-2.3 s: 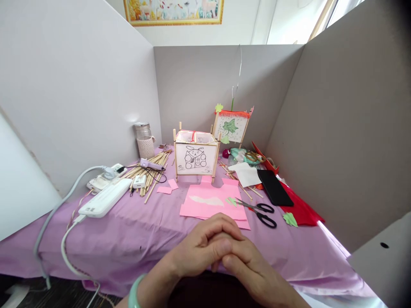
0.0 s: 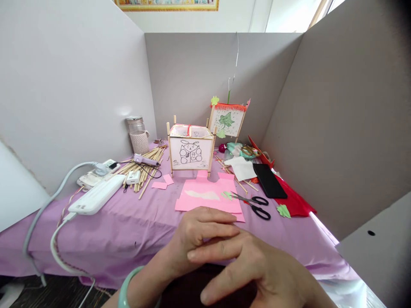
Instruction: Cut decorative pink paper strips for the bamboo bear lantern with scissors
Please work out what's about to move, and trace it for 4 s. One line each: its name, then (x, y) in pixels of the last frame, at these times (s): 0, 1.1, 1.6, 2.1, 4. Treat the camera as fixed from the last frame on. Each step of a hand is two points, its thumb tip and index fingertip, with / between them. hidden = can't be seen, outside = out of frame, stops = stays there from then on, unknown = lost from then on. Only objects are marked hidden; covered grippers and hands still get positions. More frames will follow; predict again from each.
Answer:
left hand: (232, 242)/(241, 231) (223, 233)/(224, 243) (208, 210)/(210, 211) (227, 233)/(238, 237) (208, 168)/(201, 151)
right hand: outside/(203, 302) outside/(197, 281) (286, 243)/(232, 212) (245, 234)/(207, 212) (216, 156)/(214, 150)

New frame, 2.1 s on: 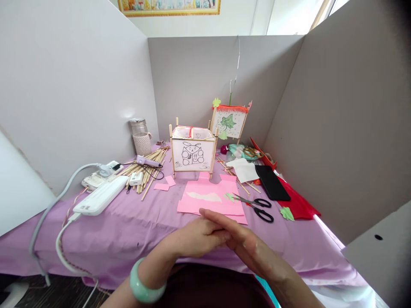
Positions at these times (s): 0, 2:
left hand: (230, 235)/(241, 239) (210, 170)/(203, 152)
right hand: (248, 237)/(209, 214) (217, 157)/(215, 151)

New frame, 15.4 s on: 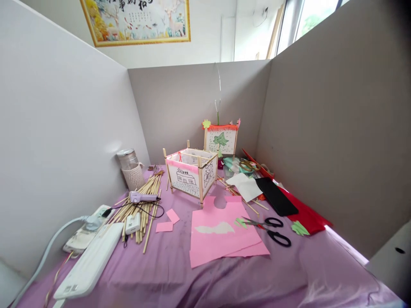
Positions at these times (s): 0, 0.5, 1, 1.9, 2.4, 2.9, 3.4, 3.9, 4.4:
bamboo lantern with bear drawing: (192, 173) (192, 173) (192, 173) (192, 173) (192, 173) (192, 173) (191, 171) (193, 175) (203, 180)
long pink paper strip: (227, 249) (227, 249) (227, 249) (236, 218) (239, 216) (251, 195) (255, 196) stops

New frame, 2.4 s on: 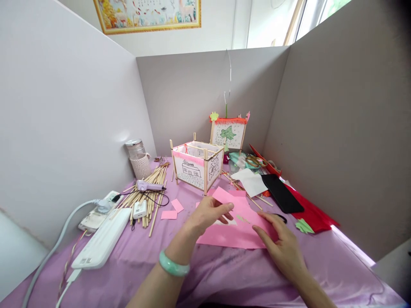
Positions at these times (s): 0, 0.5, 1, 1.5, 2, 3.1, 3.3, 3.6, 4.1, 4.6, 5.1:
bamboo lantern with bear drawing: (198, 166) (198, 166) (197, 163) (198, 167) (208, 172) (206, 167) stops
long pink paper strip: (241, 210) (255, 190) (259, 192) (257, 192) (259, 191) (226, 178) (225, 172) (221, 169) (217, 168) (220, 168) (220, 166)
left hand: (234, 206)/(233, 208) (210, 180)/(206, 184) (203, 173)/(199, 176) (190, 178)/(188, 183) (187, 178)/(185, 184) (203, 172)/(203, 179) (201, 170)/(200, 176) (198, 168)/(198, 174) (199, 168)/(200, 174) (198, 168)/(201, 175) (196, 165)/(200, 173)
right hand: (257, 226)/(258, 214) (274, 216)/(273, 215) (278, 215)/(276, 215) (276, 215)/(275, 216) (277, 215)/(275, 216) (250, 183)/(249, 182) (247, 178)/(246, 179) (244, 173)/(243, 176) (241, 170)/(240, 172) stops

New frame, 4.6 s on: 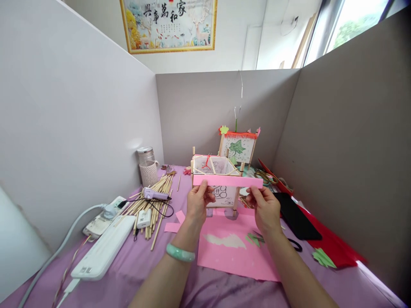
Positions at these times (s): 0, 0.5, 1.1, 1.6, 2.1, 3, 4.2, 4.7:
black-handled scissors: (289, 245) (289, 245) (289, 245) (289, 245) (286, 248) (283, 228) (257, 210) (257, 208)
right hand: (254, 187)/(252, 190) (253, 187)/(252, 189) (252, 185)/(250, 189) (254, 198)/(252, 200) (287, 247)/(278, 243) (285, 227)/(262, 219) (242, 212)/(238, 203) (241, 209)/(238, 199)

